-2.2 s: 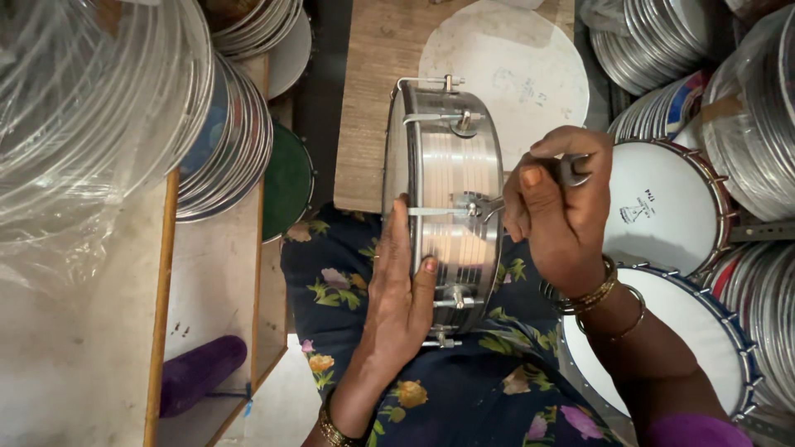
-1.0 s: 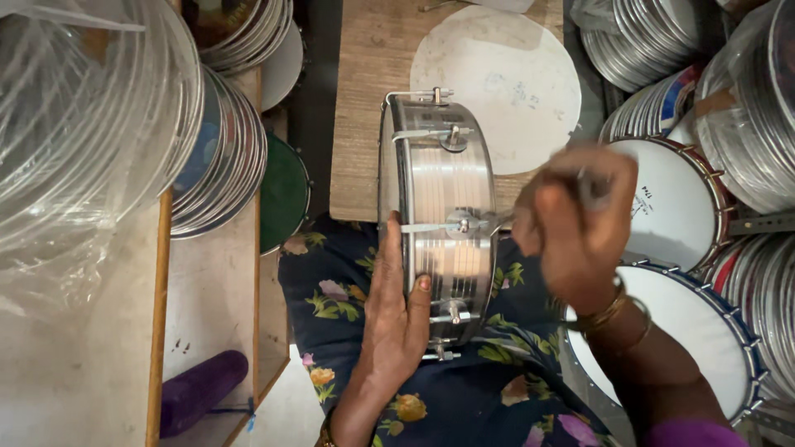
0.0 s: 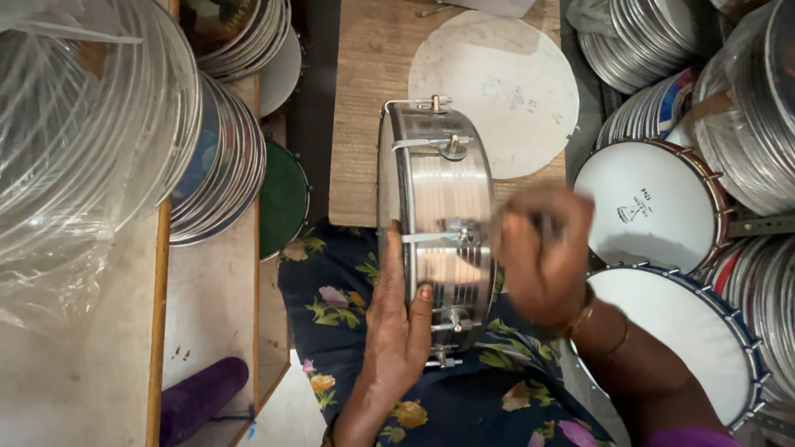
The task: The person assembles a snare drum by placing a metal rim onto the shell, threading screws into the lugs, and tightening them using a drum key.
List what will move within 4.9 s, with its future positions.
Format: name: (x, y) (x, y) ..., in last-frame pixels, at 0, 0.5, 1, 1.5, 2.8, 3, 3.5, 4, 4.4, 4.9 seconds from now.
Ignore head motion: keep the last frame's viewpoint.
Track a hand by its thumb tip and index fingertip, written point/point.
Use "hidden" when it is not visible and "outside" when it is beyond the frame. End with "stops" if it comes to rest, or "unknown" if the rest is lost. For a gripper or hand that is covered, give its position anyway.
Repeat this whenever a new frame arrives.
metal wrench: (515, 228) (538, 231) (486, 179) (508, 215) (528, 239) (519, 251) (528, 196) (501, 192) (526, 193) (490, 184)
right hand: (507, 210)/(515, 189) (541, 213)/(547, 193) (490, 128)/(471, 113) (506, 198)/(514, 170) (537, 223)/(545, 203) (514, 249)/(515, 233) (540, 170)/(539, 143) (498, 162)/(492, 145) (537, 172)/(539, 143) (488, 148)/(480, 131)

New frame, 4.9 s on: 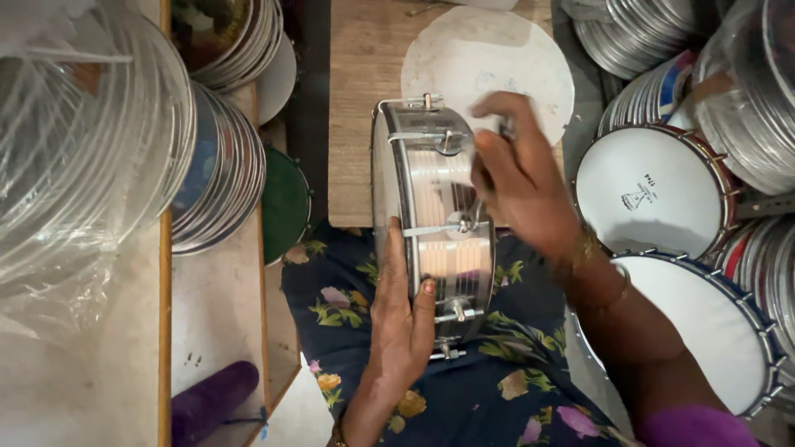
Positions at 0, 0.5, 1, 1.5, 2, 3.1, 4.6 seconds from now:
metal wrench: (488, 178) (524, 231) (473, 172) (522, 220) (526, 179) (505, 224) (486, 172)
right hand: (485, 140)/(477, 124) (523, 223)/(528, 205) (461, 123)/(447, 116) (523, 194)/(526, 169) (542, 138)/(532, 110) (506, 207)/(508, 187) (480, 126)/(470, 121)

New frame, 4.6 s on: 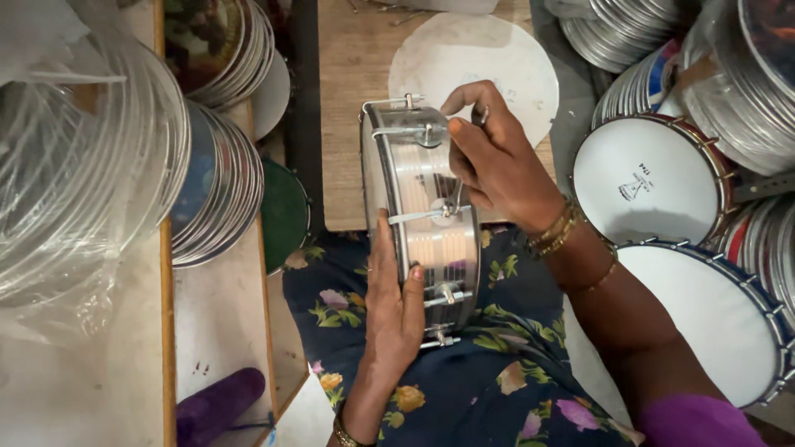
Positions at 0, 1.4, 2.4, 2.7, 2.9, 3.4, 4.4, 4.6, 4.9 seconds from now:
shiny steel drum: (422, 220) (422, 214) (429, 211) (428, 216) (427, 221) (423, 211) (423, 224) (402, 223) (380, 237)
metal wrench: (465, 164) (473, 170) (498, 196) (470, 167) (504, 174) (495, 207) (543, 198) (493, 226) hidden
left hand: (413, 267)/(379, 219) (419, 275)/(386, 224) (422, 280)/(387, 225) (422, 277)/(387, 224) (414, 278)/(381, 227) (417, 275)/(382, 224) (391, 258)/(356, 216) (365, 253)/(330, 214) (349, 286)/(325, 249)
right hand: (453, 120)/(445, 117) (458, 136)/(454, 124) (493, 179)/(492, 156) (453, 132)/(443, 120) (502, 138)/(498, 113) (490, 202)/(500, 182) (551, 152)/(527, 150) (483, 193)/(477, 198) (442, 197)/(433, 203)

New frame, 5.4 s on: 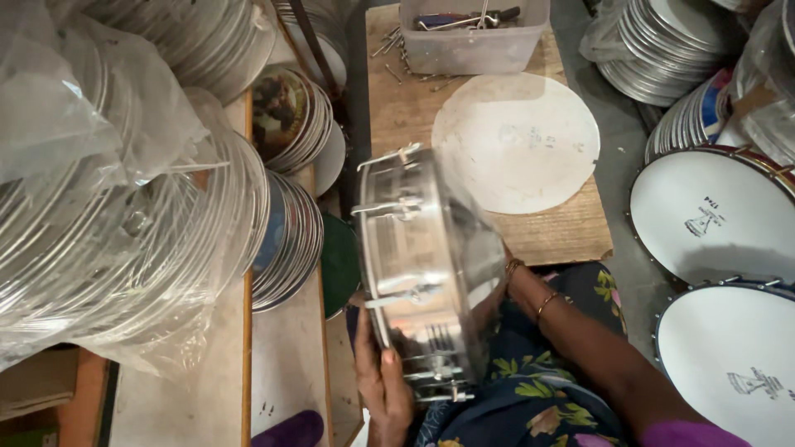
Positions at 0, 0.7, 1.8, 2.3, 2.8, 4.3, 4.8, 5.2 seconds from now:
shiny steel drum: (427, 273) (462, 254) (420, 249) (412, 239) (425, 241) (430, 242) stops
metal wrench: hidden hidden hidden (553, 225) (511, 273) (499, 279) (509, 319) (509, 303)
left hand: (387, 346)/(363, 306) (421, 358)/(405, 317) (399, 288)/(364, 249) (398, 275)/(359, 243) (419, 288)/(379, 253) (430, 311)/(392, 271) (427, 314)/(397, 293) (430, 313)/(405, 296)
right hand: (469, 224)/(453, 230) (486, 177)/(468, 183) (456, 288)/(451, 286) (536, 205)/(533, 195) (521, 267)/(538, 245) (497, 271)/(502, 255) (526, 334)/(511, 300) (509, 297)/(513, 280)

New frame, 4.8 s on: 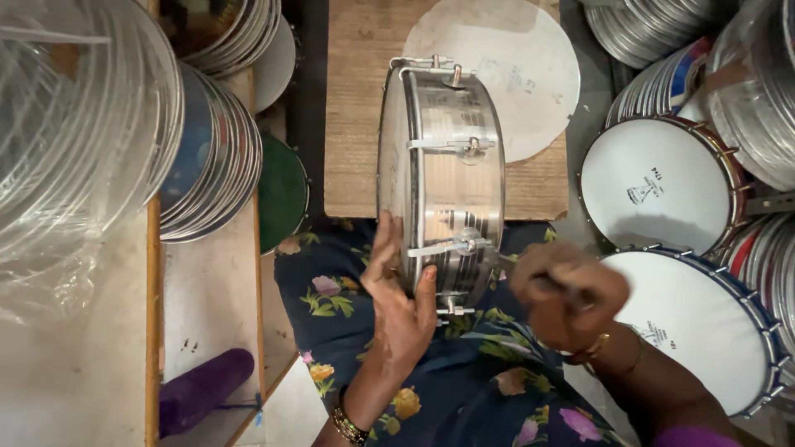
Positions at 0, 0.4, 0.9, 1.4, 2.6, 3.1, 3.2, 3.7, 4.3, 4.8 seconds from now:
metal wrench: (542, 277) (538, 258) (527, 270) (560, 238) (561, 235) (516, 197) (557, 224) (504, 191) (505, 191) (524, 208)
left hand: (426, 262)/(394, 237) (427, 262)/(403, 241) (430, 261)/(407, 226) (428, 258)/(404, 225) (433, 263)/(412, 232) (432, 263)/(411, 231) (433, 261)/(413, 232) (431, 263)/(409, 231) (436, 263)/(414, 230) (435, 264)/(415, 235)
right hand: (553, 294)/(553, 256) (534, 251)/(551, 234) (515, 264)/(533, 255) (553, 236)/(574, 209) (559, 225)/(582, 202) (533, 169)/(528, 145) (568, 219)/(586, 191) (515, 159)/(503, 133) (520, 161)/(511, 137) (522, 198)/(526, 169)

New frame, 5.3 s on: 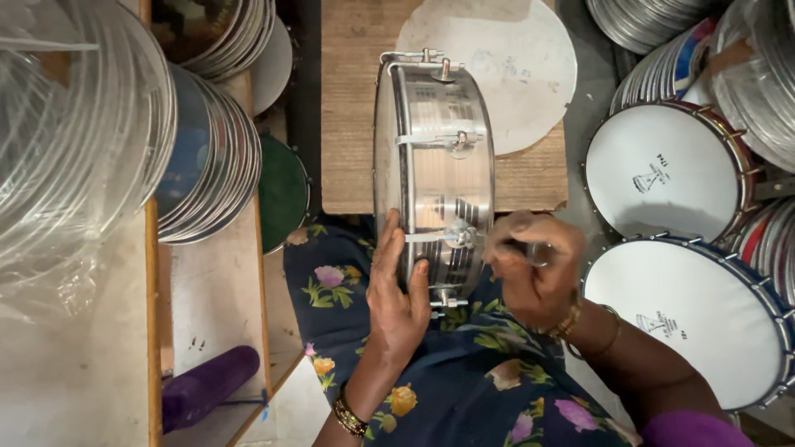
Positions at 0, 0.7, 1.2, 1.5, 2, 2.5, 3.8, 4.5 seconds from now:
metal wrench: (512, 246) (510, 251) (533, 212) (504, 207) (523, 237) (523, 201) (531, 278) (506, 266)
right hand: (509, 245)/(528, 230) (501, 240)/(517, 221) (531, 197)/(539, 173) (503, 195)/(507, 166) (521, 229)/(537, 211) (530, 178)/(534, 149) (528, 297)/(555, 280) (515, 295)/(514, 290)

